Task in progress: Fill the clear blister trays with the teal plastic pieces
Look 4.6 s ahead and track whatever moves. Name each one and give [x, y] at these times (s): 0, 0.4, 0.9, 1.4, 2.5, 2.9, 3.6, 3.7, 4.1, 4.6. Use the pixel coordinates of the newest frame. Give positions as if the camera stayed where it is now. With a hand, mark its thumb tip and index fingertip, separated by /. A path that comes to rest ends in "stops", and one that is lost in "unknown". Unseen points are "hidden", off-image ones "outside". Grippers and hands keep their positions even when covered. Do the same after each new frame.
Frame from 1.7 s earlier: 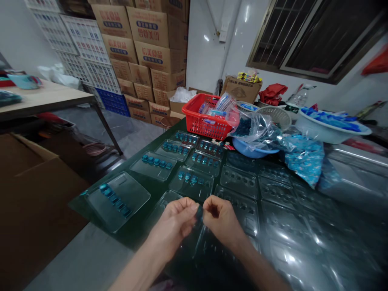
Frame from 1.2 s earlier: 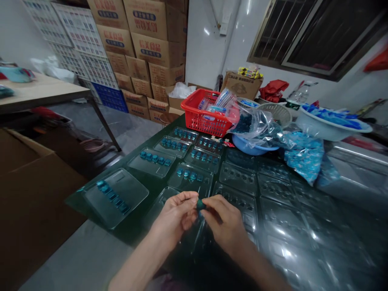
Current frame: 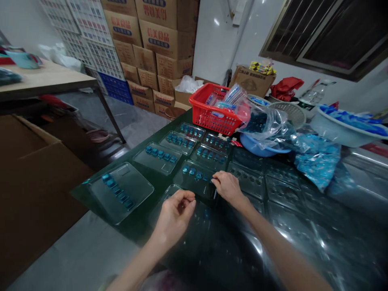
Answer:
small teal plastic piece: hidden hidden hidden hidden hidden [221, 220] [216, 216] [215, 216] [212, 219] [210, 223]
left hand: [197, 202]/[198, 200] [198, 211]/[202, 207] [200, 211]/[203, 208] [202, 213]/[207, 210] [213, 216]/[214, 219] [218, 220]/[221, 217] [219, 224]/[216, 220] [217, 224]/[215, 221] [211, 223]/[211, 224] [210, 221]/[207, 226]
right hand: [214, 179]/[213, 180] [215, 192]/[211, 181] [209, 213]/[210, 212] [216, 209]/[213, 210] [231, 222]/[228, 219] [226, 219]/[223, 220] [222, 218]/[220, 222] [220, 219]/[219, 222] [217, 222]/[216, 226] [214, 227]/[214, 232]

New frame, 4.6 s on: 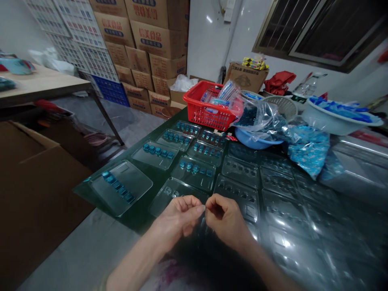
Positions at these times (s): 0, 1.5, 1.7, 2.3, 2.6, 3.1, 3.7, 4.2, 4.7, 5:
small teal plastic piece: [204, 209] [165, 192] [165, 193] [168, 190] stops
left hand: [204, 206]/[202, 212] [157, 219]/[163, 211] [160, 224]/[167, 217] [175, 223]/[179, 215] [188, 224]/[193, 217] [171, 230]/[177, 220] [168, 230]/[175, 222] [169, 229]/[176, 222] [175, 228]/[178, 220] [177, 225]/[180, 216]
right hand: [209, 212]/[209, 216] [168, 191]/[169, 192] [167, 192]/[168, 194] [223, 207]/[219, 207] [227, 227]/[218, 222] [178, 197]/[176, 193] [176, 196]/[175, 193] [179, 199]/[177, 194] [179, 193]/[176, 190] [234, 202]/[222, 195]

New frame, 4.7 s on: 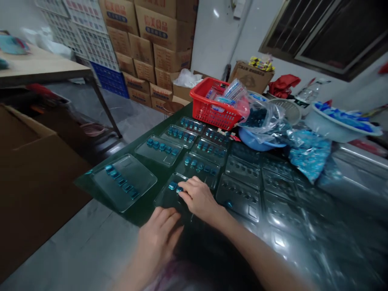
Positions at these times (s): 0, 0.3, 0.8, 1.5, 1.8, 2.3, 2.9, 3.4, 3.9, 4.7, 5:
small teal plastic piece: [229, 205] [229, 205] [225, 201] [195, 213] [193, 212] [194, 215] [194, 194] [186, 193] stops
small teal plastic piece: hidden hidden hidden hidden hidden hidden hidden hidden hidden [216, 231] [211, 220]
left hand: [180, 225]/[183, 216] [183, 222]/[185, 213] [187, 222]/[189, 213] [192, 218]/[197, 224] [191, 216]/[192, 228] [193, 218]/[192, 225] [190, 218]/[188, 229] [184, 220]/[185, 227] [186, 220]/[187, 224] [212, 230]/[214, 238] [205, 218]/[209, 229]
right hand: [185, 190]/[181, 186] [238, 201]/[227, 194] [230, 208]/[224, 199] [200, 219]/[193, 213] [199, 216]/[190, 209] [199, 221]/[194, 211] [195, 198]/[192, 194] [186, 192]/[186, 192] [189, 194]/[190, 184] [220, 239]/[215, 223] [215, 228]/[212, 221]

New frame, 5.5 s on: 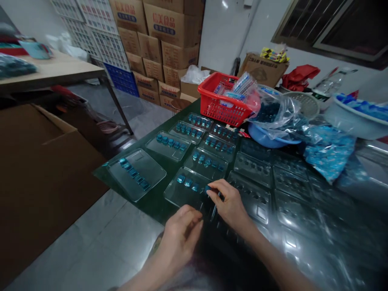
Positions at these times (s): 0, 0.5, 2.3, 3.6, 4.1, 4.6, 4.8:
handful of teal plastic pieces: hidden hidden hidden hidden hidden [234, 163] [228, 205]
left hand: [201, 223]/[206, 220] [199, 223]/[205, 221] [282, 102]/[280, 99] [296, 98]/[293, 98] unknown

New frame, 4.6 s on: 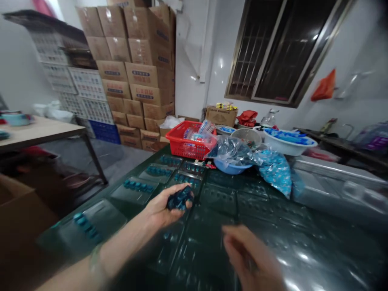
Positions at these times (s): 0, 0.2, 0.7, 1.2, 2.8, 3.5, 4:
handful of teal plastic pieces: [180, 198] [172, 241] [175, 254] [147, 267] hidden [175, 267] [175, 269]
small teal plastic piece: hidden hidden hidden [187, 224] [173, 239] stops
left hand: [187, 185]/[190, 184] [180, 221]/[184, 219] [180, 230]/[185, 230] [154, 242]/[164, 240] unknown
right hand: [219, 246]/[213, 231] [196, 235]/[188, 222] [192, 239]/[186, 237] [189, 226]/[190, 222] [178, 255]/[173, 258] [191, 238]/[187, 234] [191, 253]/[185, 246]

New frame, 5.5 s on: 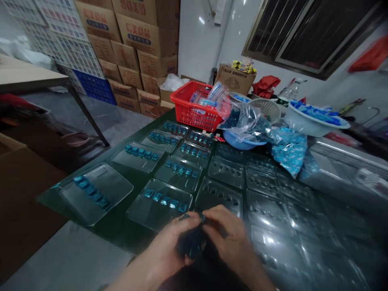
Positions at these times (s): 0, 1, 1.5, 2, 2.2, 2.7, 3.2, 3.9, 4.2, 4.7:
handful of teal plastic pieces: [192, 242] hidden hidden hidden [175, 209] [183, 213] [189, 217] [195, 230] stops
small teal plastic piece: hidden hidden hidden hidden hidden hidden [211, 191] [206, 201] [206, 206] [206, 207]
right hand: [208, 226]/[202, 219] [221, 146]/[223, 146] [220, 147]/[221, 146] [219, 150]/[221, 148] [219, 148]/[220, 140] [193, 204]/[186, 205] [215, 189]/[216, 190] [209, 200]/[207, 203] [210, 215]/[207, 203] [210, 212]/[209, 208]

